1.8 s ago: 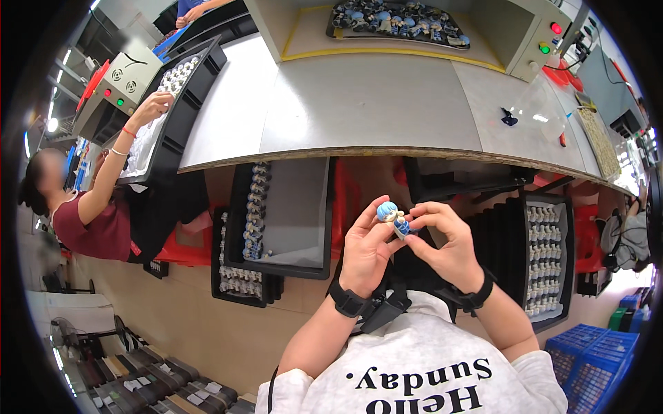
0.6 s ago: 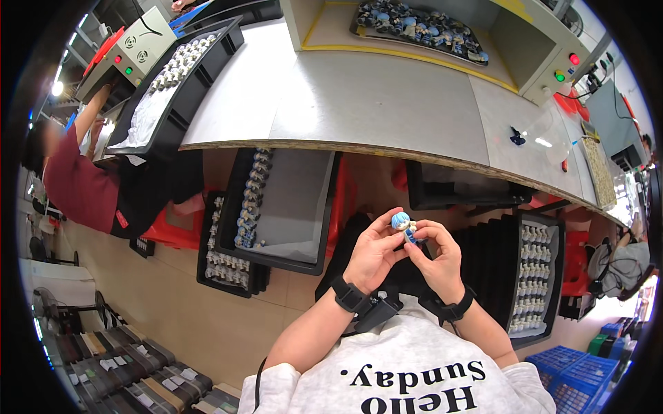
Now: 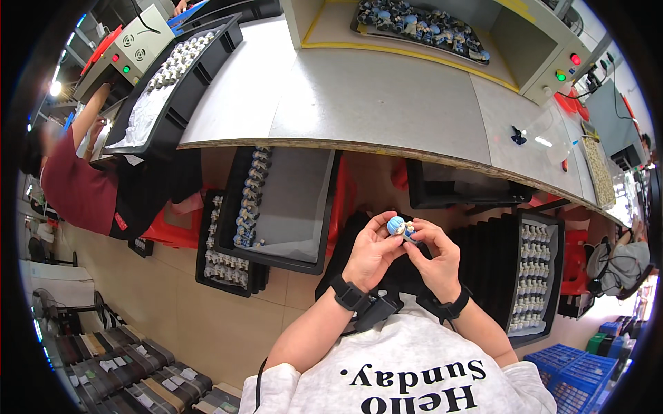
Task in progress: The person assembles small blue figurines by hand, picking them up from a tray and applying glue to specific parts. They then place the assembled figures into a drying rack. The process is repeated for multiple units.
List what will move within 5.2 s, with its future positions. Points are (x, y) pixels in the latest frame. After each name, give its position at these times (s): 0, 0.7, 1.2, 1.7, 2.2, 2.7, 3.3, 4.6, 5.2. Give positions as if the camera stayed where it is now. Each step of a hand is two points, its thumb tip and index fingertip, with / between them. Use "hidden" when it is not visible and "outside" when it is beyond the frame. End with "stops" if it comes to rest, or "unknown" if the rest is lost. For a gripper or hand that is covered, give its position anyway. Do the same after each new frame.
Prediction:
blue-haired figurine: (401, 230) (403, 230) (399, 225) hidden hidden hidden hidden (265, 237) (265, 237)
blue-haired figurine: hidden hidden hidden hidden hidden hidden hidden (393, 205) (419, 227)
left hand: (398, 235)/(395, 213) (397, 233)/(398, 213) (395, 228)/(396, 209) (282, 213)/(272, 213) (261, 237)/(254, 232) (284, 170)/(289, 173) (387, 150)/(384, 150) (379, 198)/(387, 178) (411, 232)/(408, 218)
right hand: (407, 245)/(412, 236) (406, 248)/(413, 235) (404, 245)/(408, 229) (417, 240)/(421, 218) (430, 208)/(435, 187) (457, 59)/(454, 52) (387, 13)/(382, 2) (404, 232)/(408, 213) (425, 234)/(429, 220)

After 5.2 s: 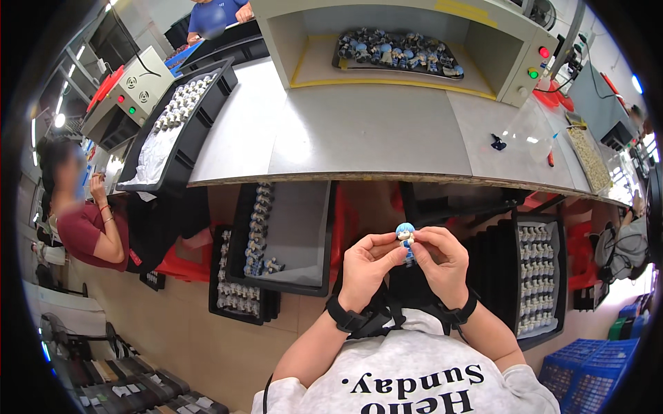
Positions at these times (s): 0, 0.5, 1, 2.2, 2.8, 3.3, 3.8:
blue-haired figurine: (407, 241) (405, 245) (405, 246) (402, 240) (408, 251) (405, 259) (403, 257)
white glue bottle with blue nozzle: (544, 147) (544, 147) (544, 147) (544, 147) (475, 222) (450, 246) (447, 242)
left hand: (400, 247)/(397, 235) (400, 252)/(405, 246) (400, 254)/(398, 249) (391, 244)/(394, 237) (398, 256)/(398, 252) (396, 265)/(396, 263) (396, 264)/(395, 263)
right hand: (413, 247)/(415, 234) (408, 251)/(412, 241) (407, 254)/(413, 244) (535, 154)/(542, 149) (473, 230)/(467, 209) (451, 258)/(444, 239) (453, 252)/(444, 236)

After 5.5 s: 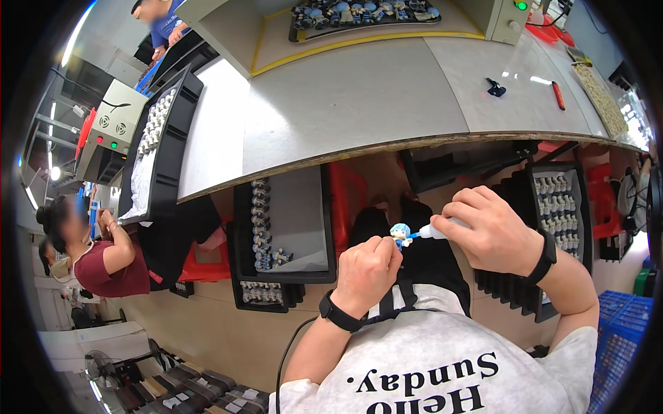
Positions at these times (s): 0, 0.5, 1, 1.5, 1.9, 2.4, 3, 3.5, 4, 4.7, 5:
blue-haired figurine: (400, 238) (398, 233) (400, 229) (412, 228) (415, 232) (417, 238) (420, 246) (421, 252) (423, 253) (427, 246) (425, 247)
white glue bottle with blue nozzle: (440, 230) (485, 186) (548, 98) (544, 91) stops
left hand: (393, 247)/(391, 250) (389, 242)/(387, 245) (387, 237)/(391, 233) (400, 239)/(403, 233) (405, 243)/(407, 237) (409, 250)/(411, 239) (411, 260)/(416, 248) (413, 268)/(417, 257) (415, 268)/(419, 258) (421, 266)/(423, 249) (422, 267)/(425, 251)
right hand: (458, 236)/(440, 220) (486, 195)/(486, 173) (536, 93)/(547, 86) (448, 227)/(456, 201) (425, 242)/(428, 232) (427, 246)/(429, 235) (432, 253)/(430, 242) (432, 259)/(431, 249) (434, 260)/(433, 250) (441, 256)/(439, 246) (441, 256)/(438, 246)

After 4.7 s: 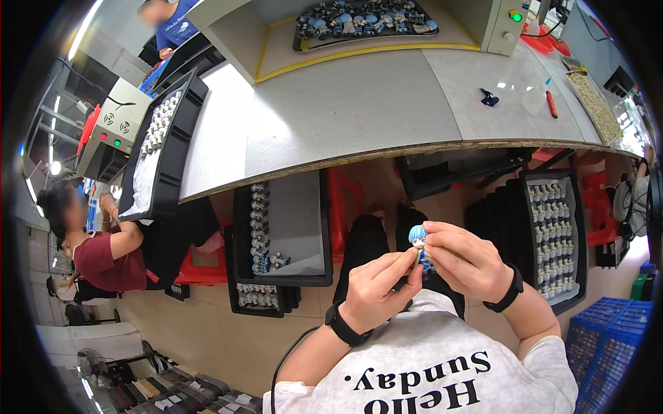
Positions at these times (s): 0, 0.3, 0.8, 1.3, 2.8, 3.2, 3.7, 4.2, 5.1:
blue-haired figurine: (421, 246) (419, 247) (419, 246) (420, 249) (416, 247) (412, 252) (412, 255) (412, 255) (391, 240)
left hand: (415, 266)/(417, 248) (416, 266)/(419, 250) (422, 266)/(419, 249) (419, 271)/(420, 255) (399, 245)/(405, 228) (403, 249)/(415, 231) (408, 253)/(414, 234) (407, 253)/(414, 233) (385, 245)/(389, 221)
right hand: (435, 256)/(432, 245) (434, 256)/(431, 245) (434, 254)/(431, 243) (431, 256)/(430, 246) (430, 255)/(429, 245) (424, 256)/(423, 247) (423, 260)/(422, 251) (424, 258)/(421, 249) (410, 250)/(398, 237)

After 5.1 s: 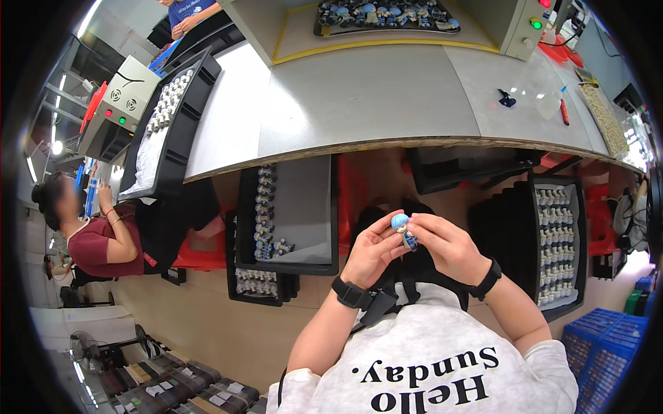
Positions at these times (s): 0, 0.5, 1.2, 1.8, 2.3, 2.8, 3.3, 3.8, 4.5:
blue-haired figurine: (404, 231) (390, 226) (359, 224) hidden hidden (287, 237) stops
blue-haired figurine: hidden hidden hidden hidden hidden hidden outside (369, 149) (410, 220)
left hand: (398, 235)/(402, 211) (385, 231)/(386, 209) (350, 228)/(347, 206) (301, 224)/(289, 229) (285, 222)/(279, 228) (344, 146)/(339, 133) (346, 142)/(343, 132) (360, 171)/(363, 148) (400, 231)/(404, 217)
right hand: (423, 242)/(414, 227) (407, 237)/(402, 226) (398, 236)/(393, 223) (406, 234)/(400, 222) (420, 103)/(411, 88) (362, 13)/(354, 2) (363, 3)/outside (391, 173)/(385, 163) (411, 233)/(416, 217)

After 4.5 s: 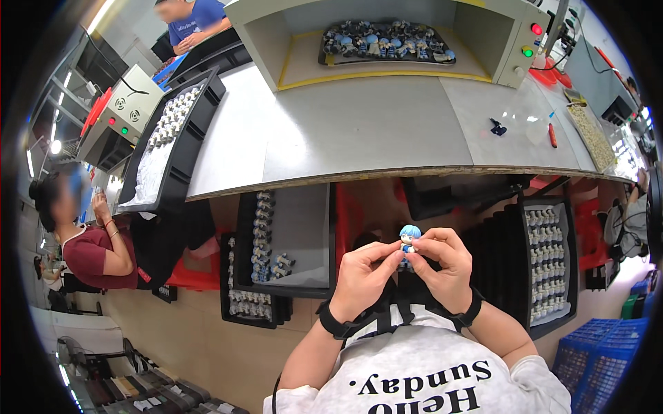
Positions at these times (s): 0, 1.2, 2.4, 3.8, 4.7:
blue-haired figurine: (408, 244) (408, 249) (396, 240) (402, 255) (401, 256)
white glue bottle with blue nozzle: (541, 128) (541, 128) (541, 128) (451, 241) (447, 237)
left hand: (399, 255)/(402, 241) (396, 258)/(399, 247) (386, 243)/(388, 240) (394, 259)/(390, 257) (394, 260)/(390, 260)
right hand: (409, 257)/(414, 242) (411, 259)/(415, 249) (526, 132)/(548, 127) (449, 258)/(440, 237) (452, 252)/(443, 233)

